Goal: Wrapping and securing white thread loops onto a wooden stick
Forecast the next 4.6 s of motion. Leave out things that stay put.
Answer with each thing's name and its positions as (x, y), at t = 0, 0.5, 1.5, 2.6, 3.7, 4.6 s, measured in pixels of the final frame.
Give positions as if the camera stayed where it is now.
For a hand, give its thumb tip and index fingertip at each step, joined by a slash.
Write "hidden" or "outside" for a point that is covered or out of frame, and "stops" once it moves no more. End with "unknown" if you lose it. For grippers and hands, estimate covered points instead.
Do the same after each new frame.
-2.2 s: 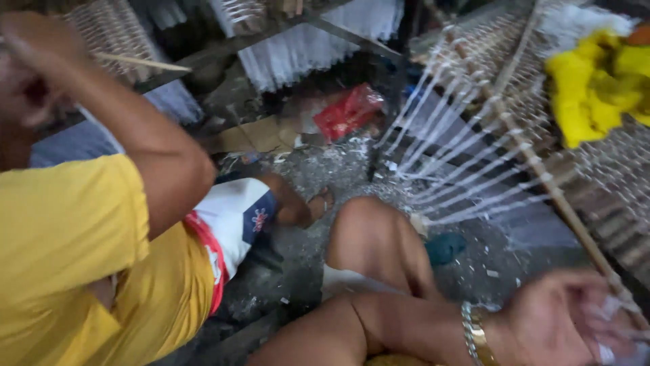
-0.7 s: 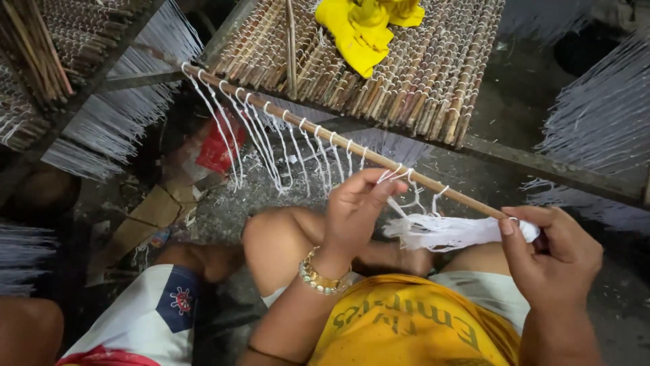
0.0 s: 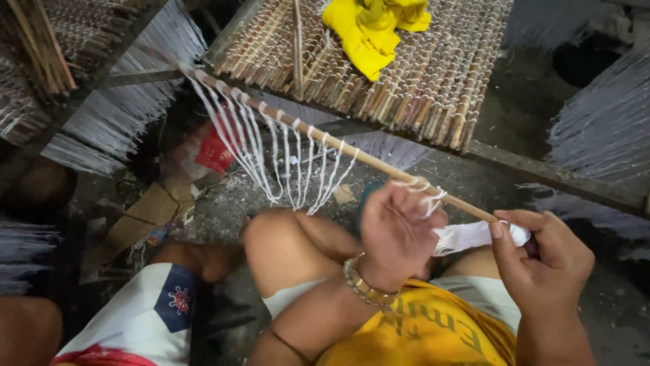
wooden stick with white thread loops: (338, 145) (352, 145) (339, 137) (333, 150) (306, 148) (339, 147)
bundle of white threads: (475, 236) (477, 238) (465, 235) (471, 236) (473, 280) (499, 293)
left hand: (400, 189)/(395, 208) (372, 174)/(380, 192) (445, 211)/(452, 212) (453, 224)/(467, 228) (406, 200)/(417, 192) (458, 236)/(471, 220)
right hand: (499, 228)/(503, 220) (518, 220)/(525, 215) (505, 225)/(499, 212) (506, 230)/(492, 217) (562, 311)/(563, 297) (500, 249)/(497, 231)

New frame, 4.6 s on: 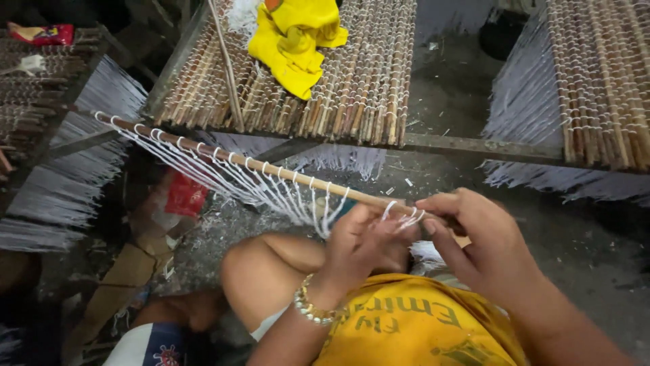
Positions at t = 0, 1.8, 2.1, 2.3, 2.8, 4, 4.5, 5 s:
wooden stick with white thread loops: (266, 169) hidden hidden outside (593, 16) hidden hidden hidden
bundle of white threads: (429, 254) (429, 254) (429, 254) (429, 254) (429, 254) (429, 254) (429, 254) (456, 236)
left hand: (395, 224)/(404, 207) (352, 231)/(360, 236) (359, 235)/(366, 238) (358, 236)/(365, 238) (357, 236)/(364, 238) (364, 238)/(368, 239) (355, 233)/(362, 239) (401, 262)/(404, 234)

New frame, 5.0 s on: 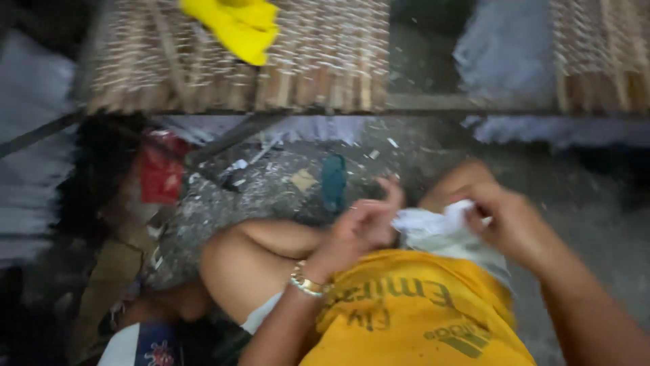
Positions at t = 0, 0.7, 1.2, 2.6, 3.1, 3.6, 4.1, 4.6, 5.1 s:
bundle of white threads: (437, 221) (331, 188) (326, 199) (227, 165) (243, 183) (273, 188) (364, 196) (379, 190) (402, 200)
wooden stick with reddish tip: (169, 51) (131, 15) (174, 16) hidden (393, 185) (397, 196) (365, 165) (449, 190) (380, 158)
left hand: (384, 239)/(386, 210) (334, 188)/(338, 185) (316, 184)/(329, 183) (222, 161)/(214, 152) (242, 165)/(211, 147) (250, 161)/(255, 147) (351, 176)/(362, 190) (325, 177)/(344, 171) (235, 163)/(241, 151)
right hand: (471, 220)/(456, 209) (187, 110)/(188, 83) (233, 99)/(218, 81) unknown

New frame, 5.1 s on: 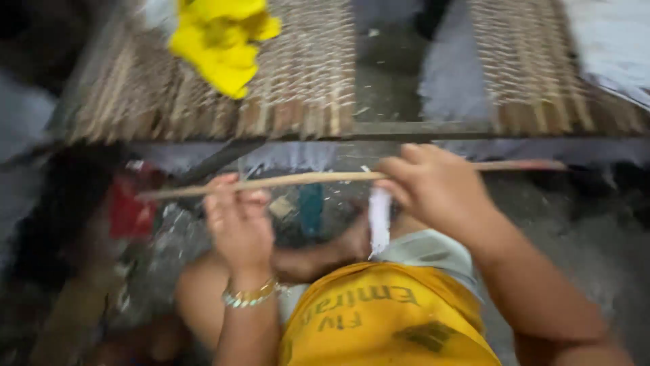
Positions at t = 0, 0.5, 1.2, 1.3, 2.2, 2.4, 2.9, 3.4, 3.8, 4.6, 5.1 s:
bundle of white threads: (380, 217) (365, 207) (393, 217) (406, 218) (369, 211) (367, 218) (362, 213) (371, 208) (366, 219) stops
wooden stick with reddish tip: (353, 177) (362, 191) (377, 193) (378, 195) (336, 198) (327, 202) (322, 194) (317, 192) (316, 187) (322, 189) (328, 184)
left hand: (225, 190)/(230, 179) (194, 210)/(164, 198) (189, 214)/(191, 193) (202, 211)/(197, 189) (356, 211)/(366, 202) (361, 217)/(363, 209) (330, 209)/(340, 208) (356, 218)/(362, 209) (360, 221)/(358, 207) (345, 210)/(353, 203) (323, 202)/(333, 198)
right hand: (382, 188)/(385, 174) (378, 196)/(376, 183) (430, 197)/(420, 182) (436, 196)/(427, 186) (388, 201)/(384, 195) (382, 201)/(375, 194) (372, 209)/(376, 193) (376, 205)/(373, 191) (376, 198)/(373, 189) (369, 207)/(383, 193) (376, 193)/(387, 191)

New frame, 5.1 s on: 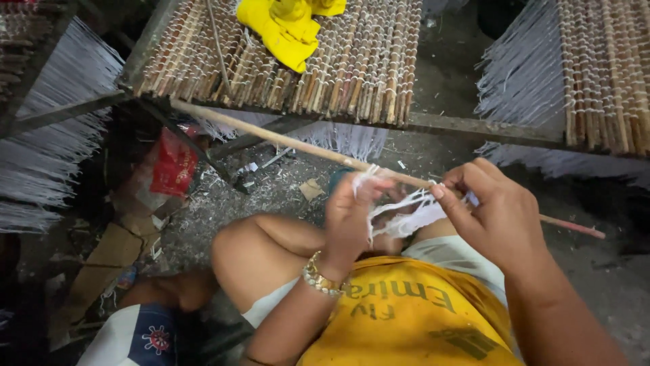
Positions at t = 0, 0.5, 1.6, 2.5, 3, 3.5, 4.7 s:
bundle of white threads: (418, 215) (427, 213) (424, 227) (497, 220) (495, 207) (492, 188) (440, 205)
wooden stick with reddish tip: (386, 173) (389, 178) (393, 172) (462, 158) (460, 144) (459, 122) (393, 165)
left hand: (379, 190)/(388, 188) (412, 206)/(421, 200) (357, 173)/(358, 189) (276, 156)/(279, 167) (281, 154)/(296, 174) (380, 173)/(384, 175) (427, 204)/(428, 190)
right hand: (438, 192)/(450, 192) (429, 201)/(447, 192) (442, 194)/(445, 187) (529, 165)/(528, 180) unknown

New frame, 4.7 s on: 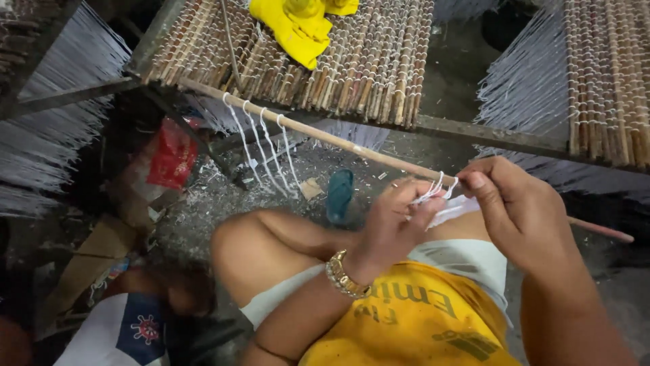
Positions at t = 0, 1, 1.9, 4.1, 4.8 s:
bundle of white threads: (452, 208) (449, 215) (440, 219) (486, 212) (447, 215)
wooden stick with reddish tip: (406, 167) (404, 171) (402, 166) (449, 133) (374, 162)
left hand: (439, 207)/(441, 193) (440, 211)/(436, 199) (381, 177)/(393, 185) (449, 243)/(440, 226) (439, 214)/(443, 207)
right hand: (473, 182)/(468, 182) (458, 188)/(468, 191) (463, 193)/(448, 169) (542, 179)/(530, 163) (480, 202)/(470, 192)

